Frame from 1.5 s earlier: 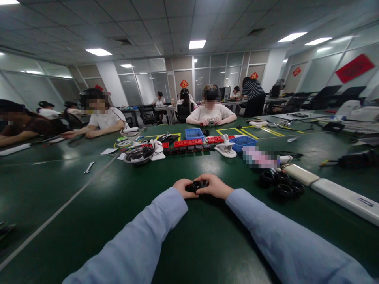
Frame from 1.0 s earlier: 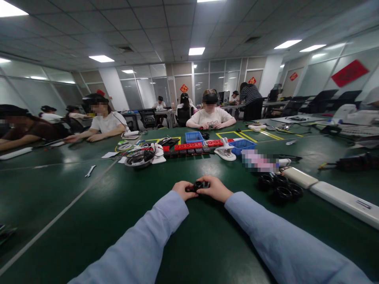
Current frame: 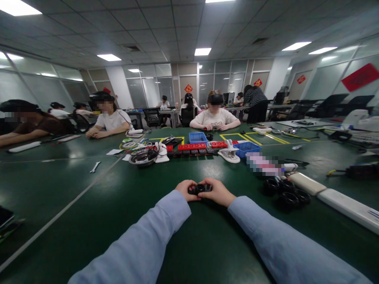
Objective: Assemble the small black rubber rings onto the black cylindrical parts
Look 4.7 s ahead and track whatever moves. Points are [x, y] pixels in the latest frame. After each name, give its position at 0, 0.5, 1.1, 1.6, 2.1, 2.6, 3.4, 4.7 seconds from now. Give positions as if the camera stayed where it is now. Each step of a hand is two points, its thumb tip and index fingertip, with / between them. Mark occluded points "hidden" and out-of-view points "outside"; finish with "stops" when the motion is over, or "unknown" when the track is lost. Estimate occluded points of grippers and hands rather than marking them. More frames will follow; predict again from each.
left hand: [200, 200]/[198, 188] [204, 199]/[197, 191] [201, 200]/[197, 188] [204, 196]/[197, 193] [200, 204]/[199, 195] [200, 196]/[197, 190] [203, 203]/[200, 192] [202, 201]/[200, 192]

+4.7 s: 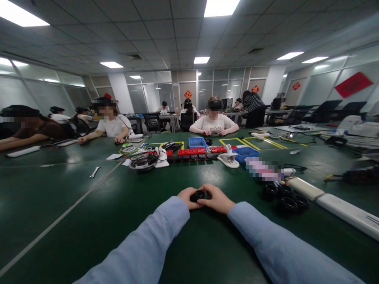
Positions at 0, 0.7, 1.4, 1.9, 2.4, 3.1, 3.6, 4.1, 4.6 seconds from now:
black cylindrical part: [195, 197] [196, 194] [193, 190] [205, 204] [298, 253] [311, 220] [305, 224] stops
small black ring: [203, 194] [207, 184] [210, 189] [208, 191] [208, 191] [208, 191] [208, 191] [206, 191] [281, 261]
left hand: [202, 206]/[200, 197] [202, 202]/[199, 193] [199, 195]/[196, 188] [207, 215]/[205, 202] [213, 223]/[211, 204] [210, 215]/[209, 204] [206, 210]/[201, 195] unknown
right hand: [200, 202]/[200, 194] [207, 189]/[205, 179] [207, 191]/[208, 183] [203, 207]/[204, 200] [292, 255]/[286, 241] [301, 221]/[309, 211] [244, 236]/[242, 220] [202, 195]/[204, 192] [286, 274]/[275, 257]

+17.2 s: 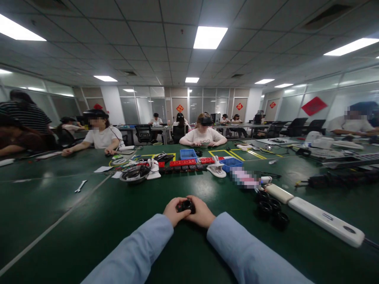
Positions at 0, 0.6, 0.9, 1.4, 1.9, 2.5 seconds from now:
left hand: [188, 212]/[186, 202] [187, 219]/[188, 205] stops
right hand: [186, 216]/[187, 204] [190, 226]/[187, 215] [190, 226]/[189, 215] [186, 224]/[185, 207] [190, 224]/[185, 214] [189, 223]/[186, 213]

